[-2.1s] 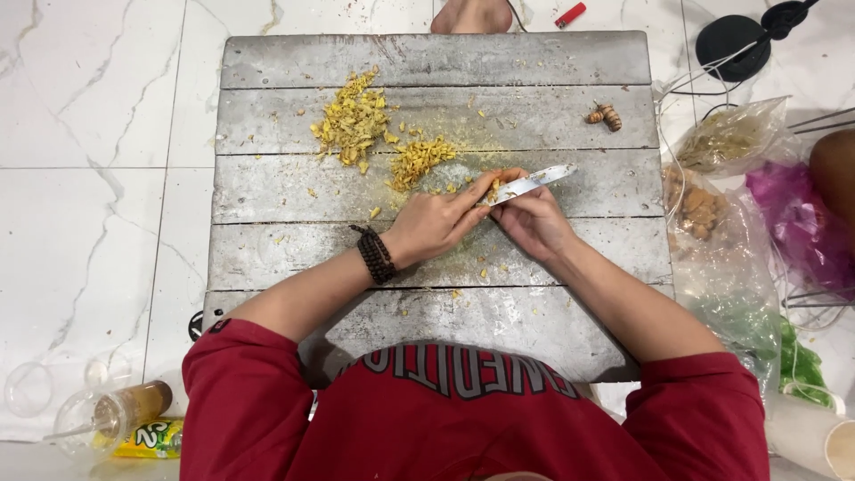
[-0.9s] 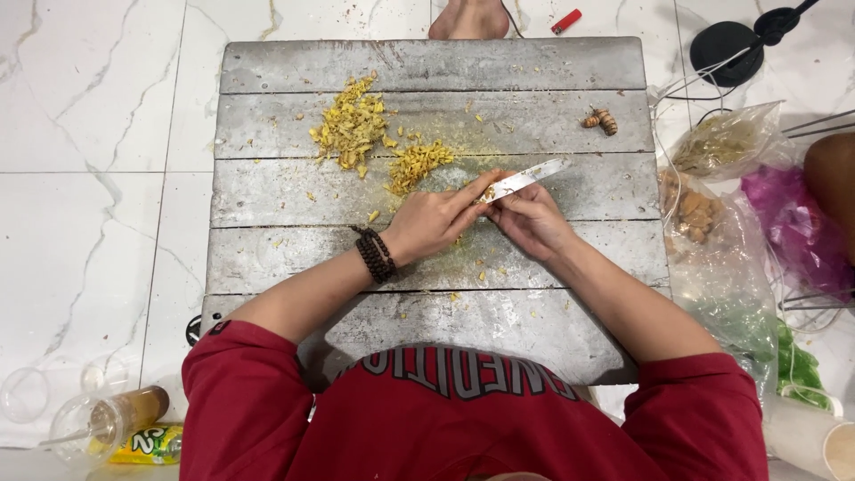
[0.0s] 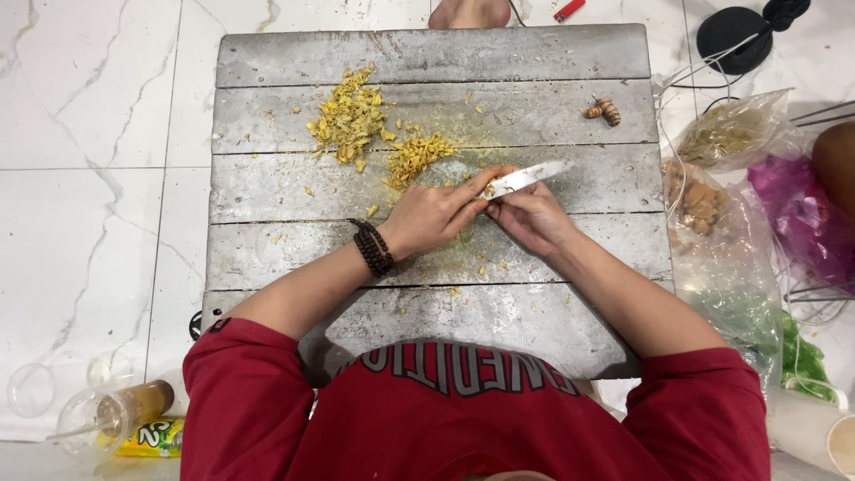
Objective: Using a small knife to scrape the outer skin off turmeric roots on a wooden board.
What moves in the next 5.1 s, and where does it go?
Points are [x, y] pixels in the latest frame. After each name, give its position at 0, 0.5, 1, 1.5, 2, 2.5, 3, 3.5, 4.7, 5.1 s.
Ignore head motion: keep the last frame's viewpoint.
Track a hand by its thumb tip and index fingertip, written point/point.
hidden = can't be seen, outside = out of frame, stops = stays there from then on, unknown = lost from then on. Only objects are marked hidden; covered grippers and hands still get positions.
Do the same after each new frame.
small knife with yellow handle: [500, 187] [485, 170] [475, 165] [472, 177] [470, 190] [475, 202] stops
left hand: [482, 201]/[498, 164] [468, 187]/[484, 151] [458, 184]/[463, 168] [421, 206]/[427, 200] [436, 214]/[471, 176] [439, 239]/[472, 197] [444, 238]/[473, 197] [444, 232]/[473, 190] [453, 219]/[479, 193] [453, 218]/[476, 187]
right hand: [502, 194]/[502, 172] [501, 183]/[498, 170] [497, 182]/[499, 175] [500, 185]/[501, 184] [496, 192]/[499, 192] [496, 198]/[502, 199] [495, 201]/[500, 203] [495, 199]/[498, 200] [510, 201]/[498, 179] [490, 203]/[493, 197]

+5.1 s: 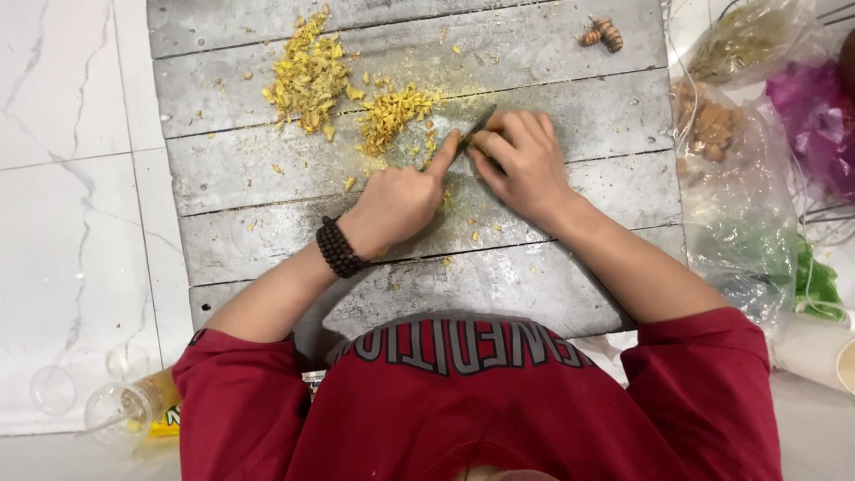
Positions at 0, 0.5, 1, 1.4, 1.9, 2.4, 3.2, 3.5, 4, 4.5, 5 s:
small knife with yellow handle: [458, 146] [458, 152] [466, 152] [462, 146] [479, 149] [459, 154] [449, 152] [452, 149] [451, 152] [459, 144] [461, 142]
small turmeric root piece: [470, 140] [477, 139] [481, 136] [481, 135] [484, 137] [490, 129] [479, 144] [487, 135] [466, 141] [476, 145] [475, 138]
left hand: [429, 172]/[452, 132] [430, 187]/[452, 142] [427, 191]/[464, 143] [443, 184]/[454, 126] [437, 186]/[476, 140] [438, 191]/[460, 136] [436, 177]/[451, 126] [442, 177]/[462, 129] [439, 171]/[454, 129] [436, 181]/[459, 129] [431, 177]/[457, 133]
right hand: [472, 147]/[474, 140] [478, 146]/[488, 151] [481, 143]/[489, 147] [485, 141]/[487, 141] [486, 144]/[492, 141] [492, 139]/[497, 136] [479, 145]/[482, 142] [484, 142]/[489, 138] [470, 146]/[468, 145] [481, 151]/[483, 148] [475, 143]/[476, 142]

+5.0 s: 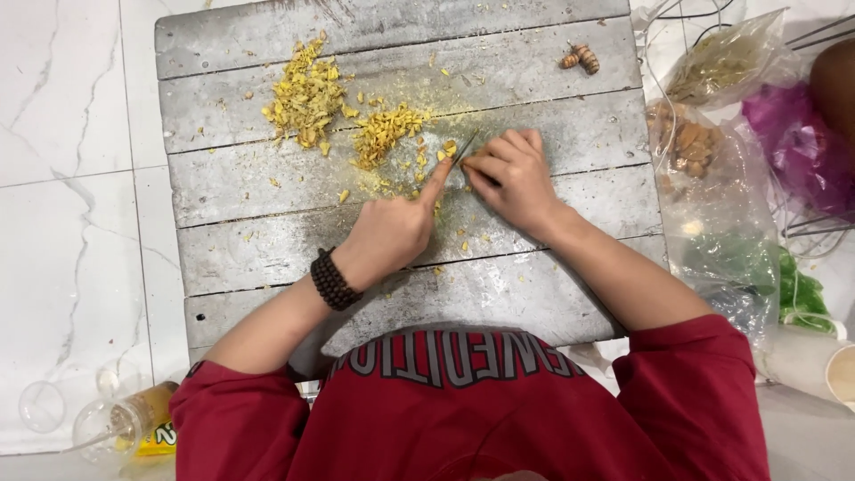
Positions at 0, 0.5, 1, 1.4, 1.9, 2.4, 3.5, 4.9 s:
right hand: [465, 167]/[466, 165] [468, 165]/[469, 161] [468, 166]/[469, 162] [469, 168]/[469, 164] [474, 162]/[474, 155] [483, 158]/[471, 140] [481, 159]/[469, 140] [480, 160]/[477, 157]

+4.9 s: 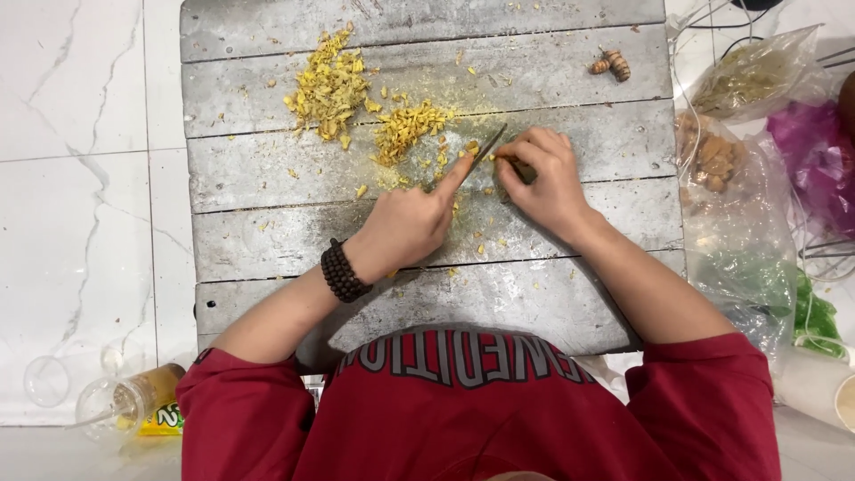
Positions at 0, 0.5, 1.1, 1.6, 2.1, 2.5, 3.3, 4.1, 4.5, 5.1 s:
small knife with yellow handle: [468, 168] [446, 160] [440, 146] [456, 168] [465, 181] [457, 174] [467, 172] [482, 174] [480, 180] [480, 171]
small turmeric root piece: [494, 156] [496, 156] [479, 152] [533, 120] [523, 138] [513, 150] [500, 158] stops
left hand: [440, 196]/[466, 150] [433, 183]/[453, 143] [420, 169]/[437, 123] [442, 191]/[453, 147] [437, 203]/[460, 169] [432, 197]/[452, 161] [442, 199]/[464, 158] [443, 216]/[480, 171] [433, 220]/[473, 179] [436, 220]/[473, 171]
right hand: [502, 160]/[499, 157] [506, 155]/[504, 152] [484, 146]/[478, 144] [529, 127]/[529, 118] [519, 144]/[517, 136] [518, 155]/[516, 146] [513, 166]/[510, 156] [504, 166]/[506, 166] stops

